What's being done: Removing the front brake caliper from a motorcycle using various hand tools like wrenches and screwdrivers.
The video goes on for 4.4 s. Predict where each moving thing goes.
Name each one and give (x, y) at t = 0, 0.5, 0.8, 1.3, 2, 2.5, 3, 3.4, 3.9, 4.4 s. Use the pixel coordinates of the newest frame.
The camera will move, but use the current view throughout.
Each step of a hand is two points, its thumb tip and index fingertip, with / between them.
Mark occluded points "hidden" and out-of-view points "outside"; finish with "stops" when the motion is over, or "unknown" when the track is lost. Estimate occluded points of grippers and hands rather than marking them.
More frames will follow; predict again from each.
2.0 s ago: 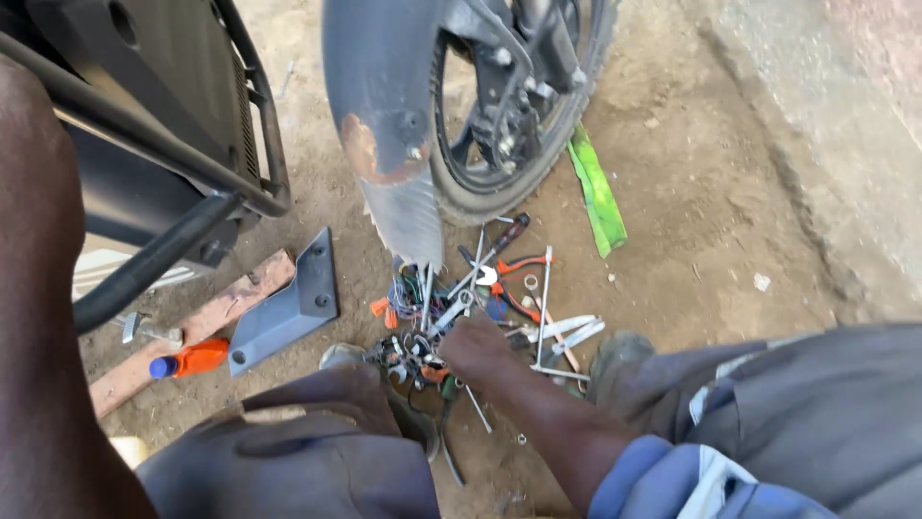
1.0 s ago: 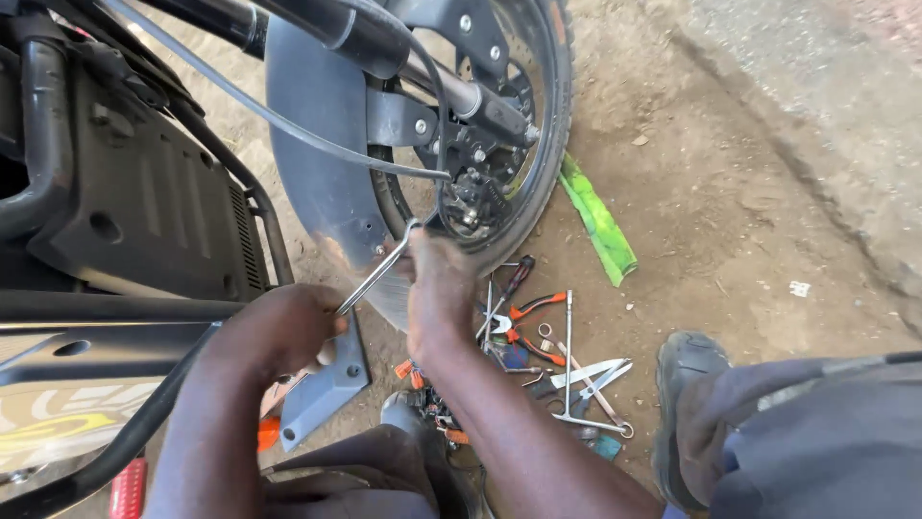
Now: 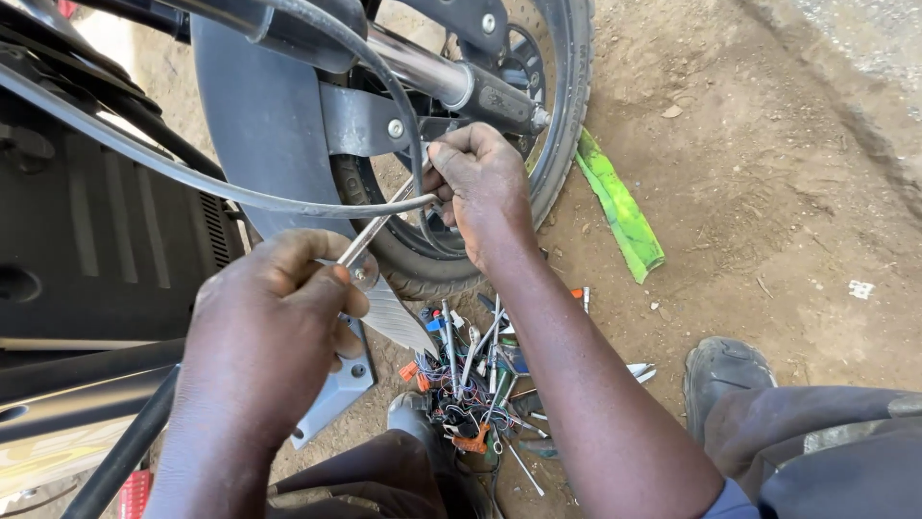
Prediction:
long silver offset ring wrench: (380, 219) (371, 216) (342, 247) (346, 247) (394, 217) (397, 215) (403, 213) (438, 231) (431, 223) (372, 212)
left hand: (335, 278)/(371, 279) (337, 235)/(325, 255) (201, 191)/(197, 219) (88, 204)/(125, 228) (390, 257)/(352, 273) (401, 256)/(364, 300) (399, 249)/(380, 296) (444, 265)/(440, 275) (445, 281)/(430, 268) (327, 264)/(357, 263)
right hand: (435, 147)/(434, 153) (433, 148)/(434, 148) (436, 146)/(432, 147) (438, 148)/(432, 149) (438, 147)/(434, 142) (437, 147)/(424, 128) (432, 142)/(435, 144) (446, 138)/(442, 134) (444, 139)/(440, 130) (443, 146)/(442, 144)

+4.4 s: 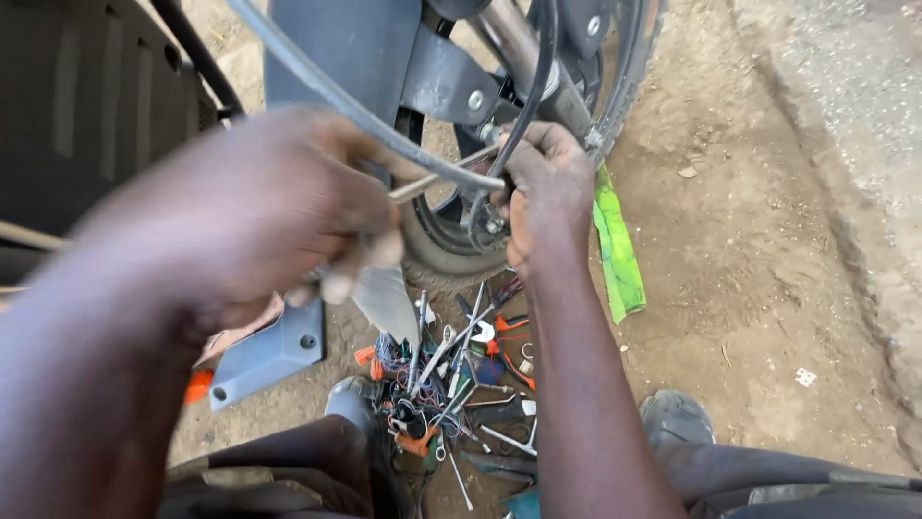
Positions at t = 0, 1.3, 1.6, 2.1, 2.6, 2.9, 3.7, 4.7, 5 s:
long silver offset ring wrench: (425, 183) (445, 355) (506, 233) (497, 208) (502, 208) (509, 211) (513, 202) (526, 215) (530, 219)
left hand: (380, 227)/(408, 234) (383, 373)/(375, 353) (487, 282)/(464, 293) (482, 252)/(470, 286) (488, 218)/(420, 262) (506, 261)/(462, 283) (511, 233)/(410, 263) (520, 292)/(508, 292) (534, 274)/(513, 286)
right hand: (505, 136)/(507, 134) (573, 200)/(575, 187) (559, 173)/(553, 157) (538, 149)/(537, 147) (536, 145)/(539, 153) (539, 144)/(539, 141) (545, 146)/(543, 147) (548, 149)/(542, 140) (554, 151)/(544, 137)

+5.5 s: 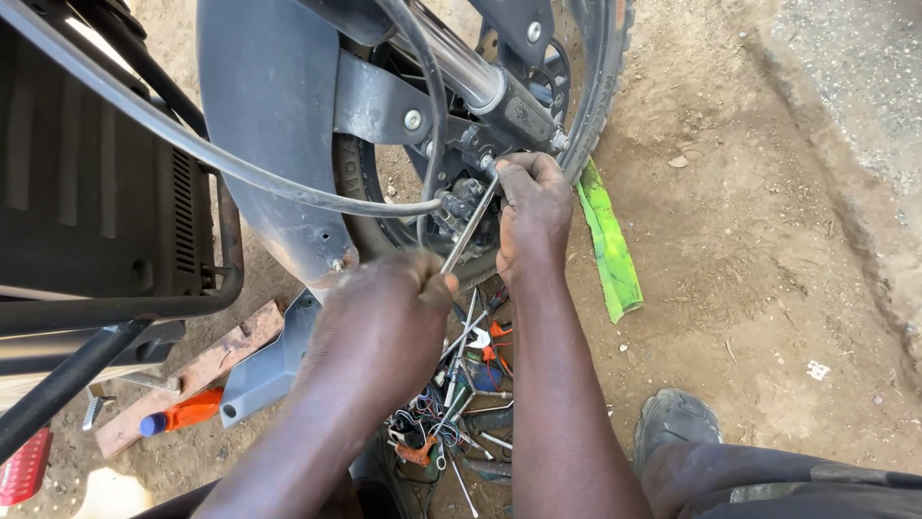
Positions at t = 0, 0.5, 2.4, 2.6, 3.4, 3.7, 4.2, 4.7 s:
long silver offset ring wrench: (468, 231) (459, 217) (504, 352) hidden (425, 335) (408, 288) (436, 287) (479, 294)
left hand: (445, 286)/(456, 296) (384, 316)/(395, 302) (500, 290)/(501, 290) (511, 309)/(507, 312) (459, 299)/(442, 275) (413, 274)/(432, 268) (419, 313)/(418, 310) (476, 342)/(450, 326)

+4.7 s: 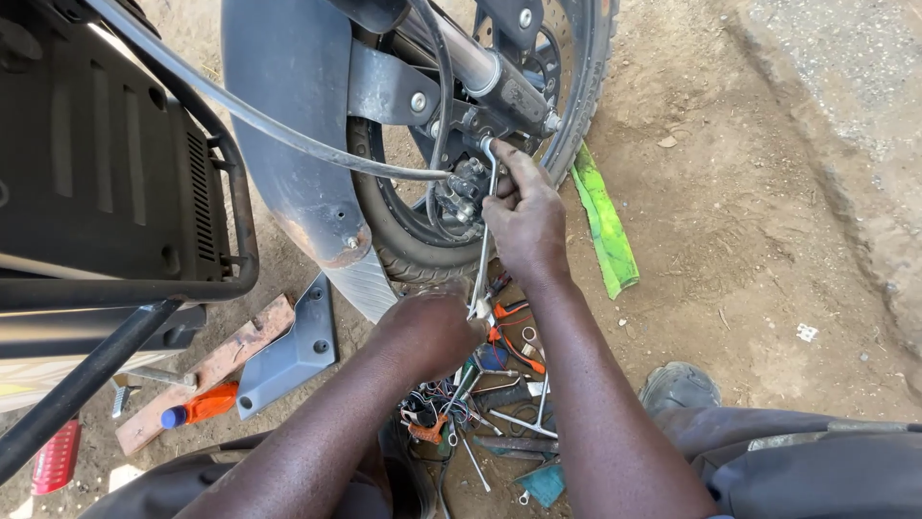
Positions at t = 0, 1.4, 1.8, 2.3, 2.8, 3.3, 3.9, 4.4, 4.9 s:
long silver offset ring wrench: (486, 238) (506, 171) (532, 179) (499, 147) (502, 135) (583, 252) (573, 314) stops
Y-shaped three-way socket wrench: (481, 372) (481, 372) (481, 372) (481, 372) (481, 372) (481, 372) (480, 368) (578, 255) (573, 210)
left hand: (481, 315)/(456, 303) (471, 303)/(459, 279) (467, 312)/(455, 293) (428, 264)/(415, 248) (454, 246)/(442, 216) (409, 272)/(412, 255) (390, 306)/(391, 290) (428, 263)/(419, 222) (425, 238)/(422, 199)
right hand: (497, 203)/(496, 142) (460, 171)/(456, 156) (512, 190)/(507, 183) (481, 146)/(491, 152) (482, 135)/(498, 149) (581, 257)/(588, 251) (475, 358)/(483, 348) (563, 229)/(559, 247) (584, 169)/(565, 191)

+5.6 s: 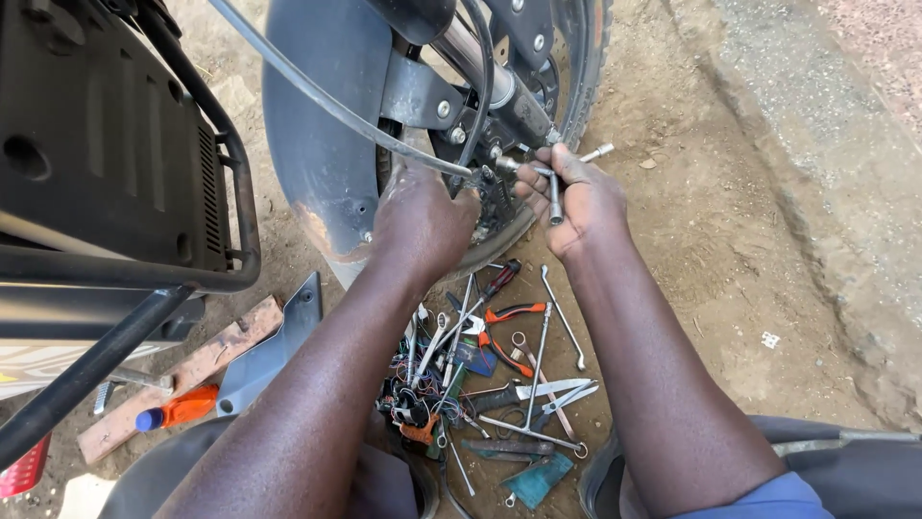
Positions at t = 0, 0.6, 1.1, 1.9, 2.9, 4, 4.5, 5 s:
Y-shaped three-way socket wrench: (552, 173) (546, 177) (541, 165) (506, 153) (482, 158) (509, 157) (520, 168) (525, 159)
left hand: (468, 187)/(427, 153) (459, 185)/(450, 203) (466, 193)/(451, 211) (476, 187)/(442, 145) (536, 184)/(538, 203) (472, 142)/(513, 141) (498, 162)/(481, 151) (487, 166)/(491, 156)
right hand: (562, 146)/(545, 154) (547, 155)/(533, 163) (530, 171)/(522, 152) (502, 147)/(477, 153) (540, 112)/(536, 129) (526, 161)/(553, 143) (551, 142)/(568, 112) (562, 190)/(561, 176)

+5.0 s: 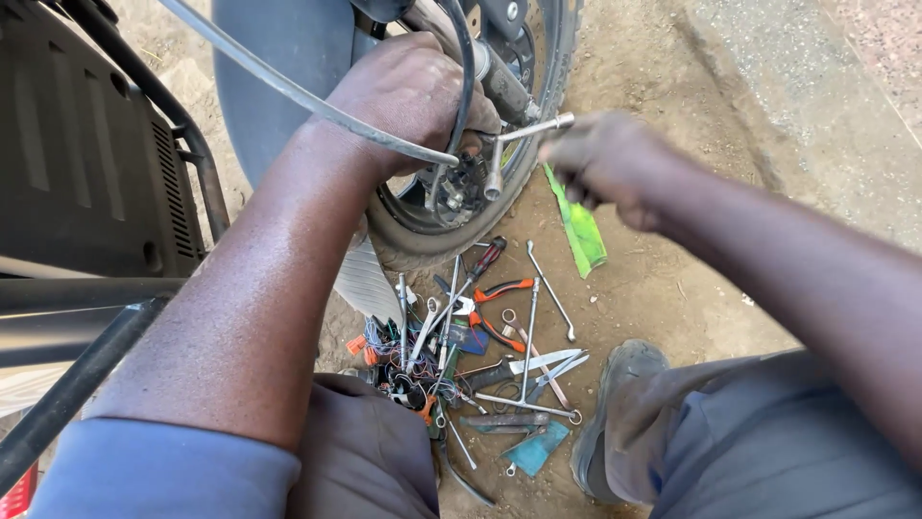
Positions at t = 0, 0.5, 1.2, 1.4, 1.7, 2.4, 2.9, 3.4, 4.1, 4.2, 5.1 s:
Y-shaped three-way socket wrench: (500, 140) (512, 144) (507, 141) (507, 148) (504, 139) (509, 126) (553, 138) (527, 152) stops
left hand: (462, 145)/(465, 135) (470, 143)/(488, 133) (465, 126)/(463, 127) (459, 134)/(464, 121) (476, 128)/(472, 121) (464, 107)/(468, 101) (457, 99)/(454, 96) (453, 87)/(455, 97) (459, 101)/(460, 98) (441, 117)/(455, 113) (455, 98)/(454, 106)
right hand: (541, 167)/(539, 151) (534, 207)/(514, 170) (537, 165)/(496, 140) (541, 224)/(519, 194) (535, 178)/(494, 115) (486, 139)/(480, 120) (539, 141)/(534, 147) (521, 144)/(504, 153) (508, 147)/(502, 140) (508, 152)/(510, 136) (531, 142)/(520, 158)

